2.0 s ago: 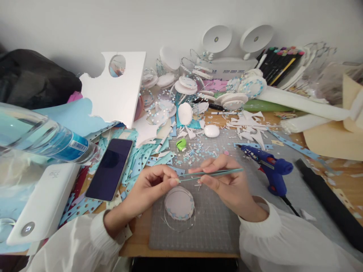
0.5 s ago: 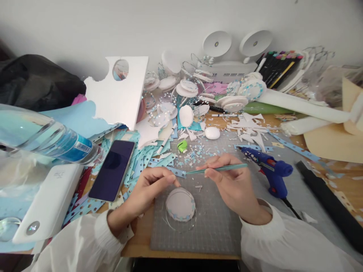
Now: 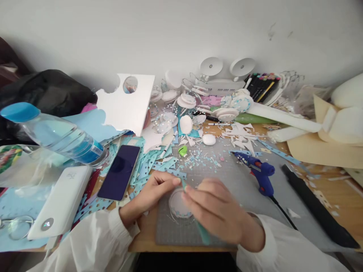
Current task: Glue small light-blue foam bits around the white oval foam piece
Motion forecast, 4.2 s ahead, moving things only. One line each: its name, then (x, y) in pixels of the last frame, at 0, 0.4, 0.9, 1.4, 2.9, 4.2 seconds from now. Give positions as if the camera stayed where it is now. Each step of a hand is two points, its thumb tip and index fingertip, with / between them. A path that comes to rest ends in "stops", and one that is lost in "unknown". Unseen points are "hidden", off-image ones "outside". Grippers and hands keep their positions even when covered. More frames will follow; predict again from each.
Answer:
teal tweezers: (194, 212) (178, 222) (160, 195) (163, 200) (165, 199) (168, 201)
blue hot glue gun: (258, 167) (258, 167) (258, 167) (275, 164) (226, 167) (225, 169)
left hand: (180, 179)/(180, 195) (180, 181)/(165, 198) (176, 174)/(166, 194) (180, 179)/(169, 199) (182, 182)/(169, 199) (184, 185)/(170, 201)
right hand: (191, 200)/(183, 203) (175, 201)/(170, 203) (255, 183)/(280, 175) (251, 170)/(267, 172) (219, 173)/(226, 184) (219, 174)/(230, 186)

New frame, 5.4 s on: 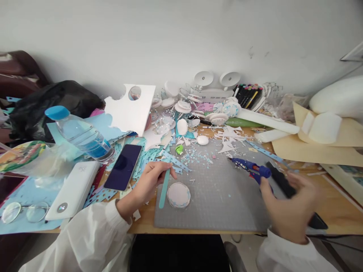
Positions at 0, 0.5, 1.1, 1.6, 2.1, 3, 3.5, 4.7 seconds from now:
teal tweezers: (165, 186) (197, 196) (223, 152) (223, 152) (222, 151) (206, 161) (205, 164) (204, 163)
white oval foam piece with blue trim and wire loops: (179, 195) (179, 195) (179, 195) (179, 195) (179, 195) (182, 189) stops
light-blue strip with punched holes: (178, 163) (178, 163) (177, 168) (169, 166) (168, 160) (167, 156) stops
left hand: (171, 163)/(175, 180) (193, 163)/(179, 184) (167, 165)/(174, 157) (149, 163)/(152, 153) (158, 162)/(157, 165) (183, 181)/(182, 180) (185, 177)/(184, 178) (184, 179)/(178, 175)
right hand: (260, 179)/(280, 174) (196, 189)/(182, 185) (214, 150)/(213, 150) (214, 150)/(214, 151) (214, 150)/(214, 150) (206, 158)/(209, 160) (201, 164)/(204, 164) (200, 161)/(203, 162)

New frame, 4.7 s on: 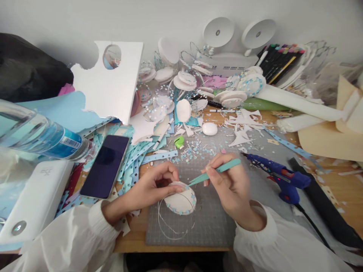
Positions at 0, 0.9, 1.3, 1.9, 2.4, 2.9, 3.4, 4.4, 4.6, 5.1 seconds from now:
teal tweezers: (214, 172) (204, 171) (204, 171) (209, 166) (211, 165) (208, 169) (226, 149) (211, 160) (208, 161) (212, 160)
white oval foam piece with blue trim and wire loops: (180, 199) (180, 199) (180, 201) (182, 194) (183, 191) (180, 196) (177, 199) (178, 203) stops
light-blue strip with punched holes: (160, 156) (160, 156) (160, 156) (162, 154) (139, 152) (146, 153) stops
left hand: (183, 190)/(176, 182) (183, 189)/(174, 183) (182, 191)/(174, 184) (158, 160)/(162, 157) (144, 147)/(142, 138) (179, 187)/(181, 186) (175, 188)/(179, 180) (179, 198)/(187, 191) (178, 195)/(188, 189) (168, 171)/(178, 173)
right hand: (209, 168)/(213, 170) (201, 163)/(204, 166) (200, 164)/(204, 166) (205, 160)/(210, 161) (207, 159)/(212, 159) (205, 162)/(209, 163) (223, 147)/(227, 146) (203, 158)/(204, 160) stops

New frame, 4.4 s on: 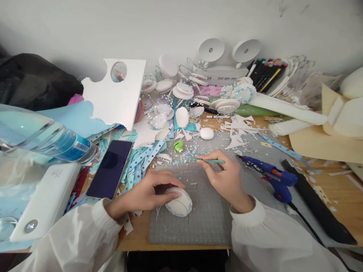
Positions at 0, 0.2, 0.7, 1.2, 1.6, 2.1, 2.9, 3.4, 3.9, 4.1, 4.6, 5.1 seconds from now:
teal tweezers: (208, 161) (206, 163) (209, 162) (202, 165) (202, 163) (205, 161) (202, 161) (198, 168) (202, 165) (204, 167) (194, 166) (199, 161)
left hand: (179, 197)/(186, 190) (178, 193)/(187, 188) (169, 172)/(178, 173) (155, 157)/(160, 161) (156, 159)/(160, 163) (165, 164)/(167, 165) (164, 163)/(167, 164) (173, 175)/(174, 174) (172, 173)/(173, 175) (171, 171)/(172, 173) (166, 164)/(162, 170) (166, 164)/(167, 162)
right hand: (201, 160)/(202, 162) (200, 161)/(202, 164) (201, 161)/(204, 163) (194, 164)/(196, 166) (196, 162)/(198, 165) (199, 161)/(205, 162) (196, 161)/(203, 163) (195, 169)/(201, 168) (198, 167)/(205, 165) (197, 167)/(202, 167) (190, 165)/(192, 167) (195, 162)/(202, 163)

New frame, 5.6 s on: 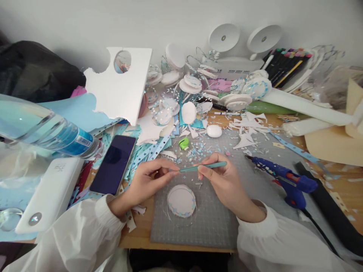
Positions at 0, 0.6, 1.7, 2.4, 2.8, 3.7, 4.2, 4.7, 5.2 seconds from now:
teal tweezers: (204, 167) (208, 170) (209, 177) (212, 173) (211, 175) (182, 214) (166, 209) (161, 202) (164, 201)
blue hot glue gun: (288, 178) (288, 178) (288, 178) (288, 178) (288, 178) (288, 178) (288, 178) (274, 159) (263, 143)
tiny light-blue foam bit: (179, 171) (178, 169) hidden (180, 172) (180, 173) (170, 170) (173, 168) stops
left hand: (176, 173)/(178, 171) (176, 169)/(177, 171) (160, 157)/(161, 169) (176, 175)/(179, 175) (178, 175)/(179, 177) (173, 181)/(161, 201) (174, 185)/(162, 197) (171, 188)/(157, 195) (173, 186)/(156, 193)
right hand: (200, 167)/(206, 166) (204, 171)/(212, 170) (199, 177)/(205, 180) (206, 176)/(215, 176) (205, 176)/(214, 178) (185, 219)/(173, 218) (179, 221)/(167, 221) unknown

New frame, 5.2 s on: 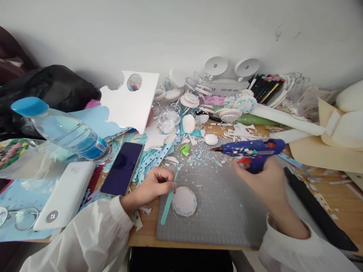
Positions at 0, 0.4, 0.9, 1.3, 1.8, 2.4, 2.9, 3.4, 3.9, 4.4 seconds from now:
teal tweezers: (170, 198) (171, 198) (172, 199) (172, 199) (172, 199) (170, 198) (170, 198) (173, 199) (178, 195) (221, 158)
blue hot glue gun: (254, 150) (223, 164) (220, 167) (220, 167) (220, 167) (281, 151) (284, 184) (280, 181) stops
tiny light-blue foam bit: (179, 168) (181, 171) (183, 173) (183, 173) (183, 173) (180, 170) (180, 169) (185, 167) (190, 166) (196, 165)
left hand: (178, 185)/(163, 191) (178, 188)/(165, 190) (178, 189)/(166, 191) (178, 190)/(165, 191) (178, 191)/(165, 191) (178, 187)/(164, 188) (178, 186)/(165, 190) (179, 184)/(164, 193) (178, 171)/(162, 188) (183, 182)/(185, 183)
right hand: (233, 159)/(247, 165) (215, 170)/(223, 177) (215, 171)/(224, 181) (215, 171)/(225, 181) (215, 171)/(221, 178) (259, 158)/(273, 160) (269, 189)/(290, 192) (219, 199)/(205, 195) (181, 187)/(175, 185) (213, 161)/(214, 160)

